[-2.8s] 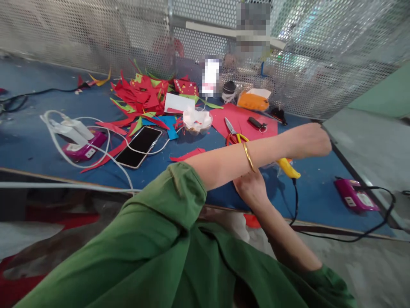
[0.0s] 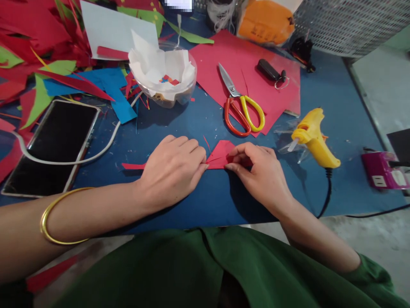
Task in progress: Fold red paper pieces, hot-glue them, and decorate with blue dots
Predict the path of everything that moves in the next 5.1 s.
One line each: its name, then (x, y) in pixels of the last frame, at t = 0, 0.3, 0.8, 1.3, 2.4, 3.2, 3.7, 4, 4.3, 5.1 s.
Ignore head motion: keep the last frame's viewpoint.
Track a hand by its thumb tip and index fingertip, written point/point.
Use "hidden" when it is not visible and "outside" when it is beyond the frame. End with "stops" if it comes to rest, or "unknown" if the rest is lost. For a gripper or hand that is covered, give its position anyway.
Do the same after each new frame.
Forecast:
folded red paper wings: (208, 161) (211, 161) (212, 158) (212, 157) (214, 155) (214, 156) (214, 154) (215, 156) (215, 155) (219, 170)
left hand: (205, 162)/(197, 166) (209, 163)/(206, 164) (213, 176)/(218, 170) (223, 187)/(220, 175) (221, 186)/(229, 167) (221, 187)/(225, 168) (221, 186)/(227, 165) (221, 186)/(229, 163) (221, 185)/(231, 165) (211, 176)/(213, 166)
right hand: (228, 161)/(231, 158) (229, 160)/(232, 159) (237, 162)/(237, 159) (240, 161)/(238, 158) (259, 164)/(258, 153) (234, 188)/(227, 161) (223, 198)/(228, 164) (228, 200)/(233, 163) (237, 194)/(246, 159) (216, 201)/(220, 167)

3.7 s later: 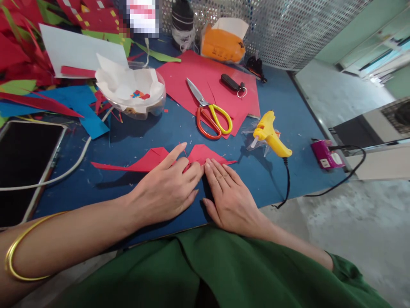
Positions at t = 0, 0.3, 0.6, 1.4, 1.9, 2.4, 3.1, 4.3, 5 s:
folded red paper wings: (183, 158) (184, 159) (184, 158) (188, 164) (182, 168) (181, 168) stops
left hand: (199, 187)/(203, 168) (200, 187)/(206, 166) (199, 186)/(207, 167) (189, 180)/(191, 170) (171, 170)/(166, 177) (164, 169)/(159, 178) (165, 170)/(155, 178) (143, 175)/(125, 182) (102, 169)/(91, 183)
right hand: (204, 199)/(205, 167) (209, 200)/(209, 165) (216, 193)/(220, 160) (196, 202)/(197, 170) (185, 208)/(184, 174) (184, 205)/(181, 174) (180, 204)/(177, 176) (164, 210)/(158, 177) (164, 209)/(158, 177)

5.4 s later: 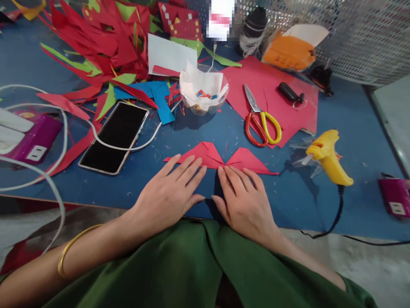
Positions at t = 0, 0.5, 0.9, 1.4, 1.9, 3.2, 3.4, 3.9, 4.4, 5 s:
yellow hot glue gun: (328, 155) (328, 155) (328, 155) (328, 155) (328, 155) (298, 189) (292, 195) (269, 203) (263, 202) (266, 202)
left hand: (204, 193)/(207, 169) (211, 196)/(204, 163) (188, 189)/(174, 158) (219, 202)/(220, 172) (227, 200)/(226, 168) (217, 170)/(217, 172) (216, 173)/(216, 174) (216, 175)/(220, 176) stops
right hand: (213, 195)/(217, 169) (217, 192)/(219, 168) (218, 191)/(219, 168) (232, 190)/(235, 169) (252, 186)/(255, 169) unknown

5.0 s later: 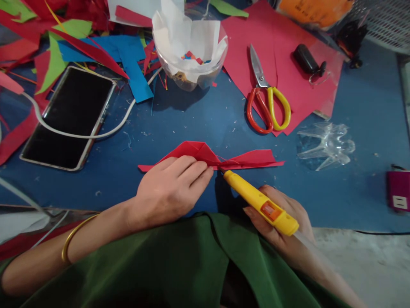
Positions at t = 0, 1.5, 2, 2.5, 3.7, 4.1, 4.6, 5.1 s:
yellow hot glue gun: (263, 204) (266, 205) (298, 200) (343, 145) (346, 154) stops
left hand: (203, 173)/(211, 169) (202, 173)/(210, 171) (202, 171)/(209, 169) (208, 169)/(209, 166) (210, 178)/(215, 167) (211, 186)/(215, 169) (220, 198)/(224, 172) (218, 202)/(225, 175)
right hand: (245, 205)/(260, 216) (248, 204)/(266, 217) (281, 204)/(280, 197) (332, 159)/(342, 144) (224, 185)/(219, 166) (228, 190)/(220, 165) (259, 199)/(261, 177) (254, 199)/(261, 178)

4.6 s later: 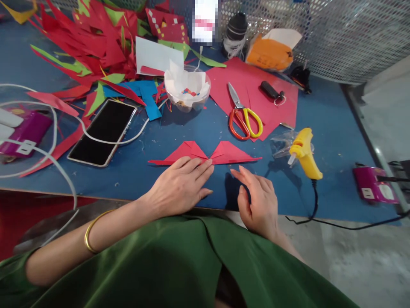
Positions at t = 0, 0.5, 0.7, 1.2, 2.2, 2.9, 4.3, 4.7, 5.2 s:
folded red paper wings: (209, 157) (207, 157) (207, 156) (204, 157) (202, 149) stops
yellow hot glue gun: (304, 151) (304, 151) (304, 151) (304, 151) (301, 147) (274, 199) (269, 198) (273, 199) (280, 201)
left hand: (211, 188)/(213, 169) (209, 190)/(213, 168) (211, 192)/(214, 170) (198, 180)/(206, 166) (227, 165)/(224, 168) (222, 167)/(224, 169) (223, 167)/(221, 172) (221, 166)/(222, 172) (220, 166)/(224, 171)
right hand: (242, 188)/(237, 166) (239, 190)/(238, 167) (238, 190)/(235, 169) (246, 166)/(242, 164) (302, 164)/(305, 152) (266, 201)/(265, 197) (259, 199)/(267, 202) (262, 199)/(269, 203) (267, 201)/(274, 207)

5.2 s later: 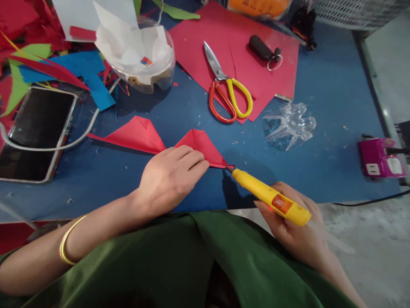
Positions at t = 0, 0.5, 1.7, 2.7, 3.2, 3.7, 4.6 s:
yellow hot glue gun: (272, 197) (295, 188) (310, 130) stops
left hand: (198, 164)/(205, 167) (201, 160)/(202, 164) (204, 158)/(203, 155) (198, 179)/(203, 164) (167, 161)/(172, 158) (178, 183)/(182, 164) (172, 186)/(173, 162)
right hand: (257, 199)/(265, 204) (278, 194)/(275, 181) (222, 186)/(218, 167) (212, 193)/(212, 169) (216, 179)/(209, 162) (180, 199)/(183, 168) (176, 198)/(178, 163)

